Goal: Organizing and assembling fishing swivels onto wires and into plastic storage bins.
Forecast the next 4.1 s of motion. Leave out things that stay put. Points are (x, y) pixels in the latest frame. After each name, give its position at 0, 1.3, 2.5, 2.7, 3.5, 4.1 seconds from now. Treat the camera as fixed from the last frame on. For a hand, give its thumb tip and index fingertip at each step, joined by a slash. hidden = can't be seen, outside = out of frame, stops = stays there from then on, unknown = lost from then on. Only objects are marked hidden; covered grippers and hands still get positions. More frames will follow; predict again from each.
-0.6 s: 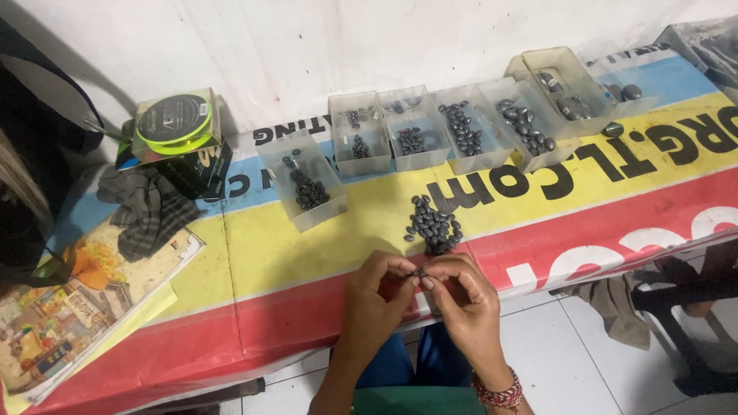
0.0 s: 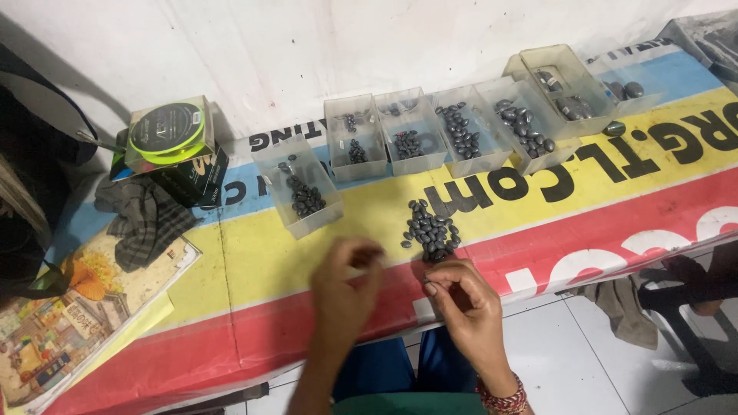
thin metal wire: (424, 278) (427, 261) (438, 255) (436, 256) (429, 259) (439, 258)
dark oval fishing sinker: hidden (423, 269) (334, 224) stops
left hand: (379, 261)/(379, 249) (413, 259)/(420, 250) (417, 249)/(414, 238) (404, 247)/(411, 238) (419, 263)/(424, 251) (349, 226)/(352, 219)
right hand: (430, 284)/(427, 280) (431, 269)/(430, 258) (445, 261)/(448, 253) (442, 262)/(445, 252) (433, 264)/(431, 255) (446, 262)/(450, 251)

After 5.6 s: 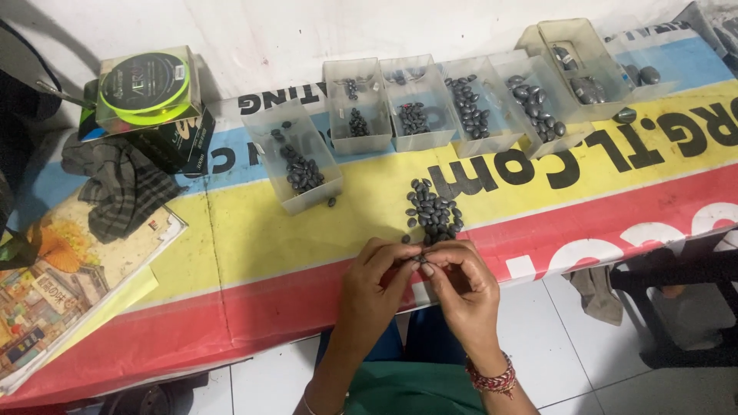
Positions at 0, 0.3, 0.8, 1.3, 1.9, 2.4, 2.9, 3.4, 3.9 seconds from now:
thin metal wire: (423, 259) (437, 254) (458, 245) (443, 257) (423, 267) (461, 242) (466, 243) (434, 257) (420, 258)
dark oval fishing sinker: (419, 258) (392, 248) hidden hidden hidden hidden hidden hidden hidden
dark oval fishing sinker: (406, 239) (406, 239) (406, 239) (418, 255) (418, 266) (316, 180) hidden hidden hidden
left hand: (414, 263)/(417, 249) (395, 255)/(396, 247) (390, 247)/(386, 228) (415, 261)/(416, 252) (417, 271)/(411, 266) (311, 190)/(307, 176) (412, 226)/(411, 215) (420, 263)/(421, 253) (411, 259)/(409, 250)
right hand: (427, 265)/(427, 259) (443, 263)/(445, 255) (459, 249)/(466, 242) (449, 263)/(450, 256) (429, 270)/(426, 263) (465, 246)/(467, 240) (471, 248)/(470, 243) (440, 260)/(441, 253) (425, 263)/(422, 259)

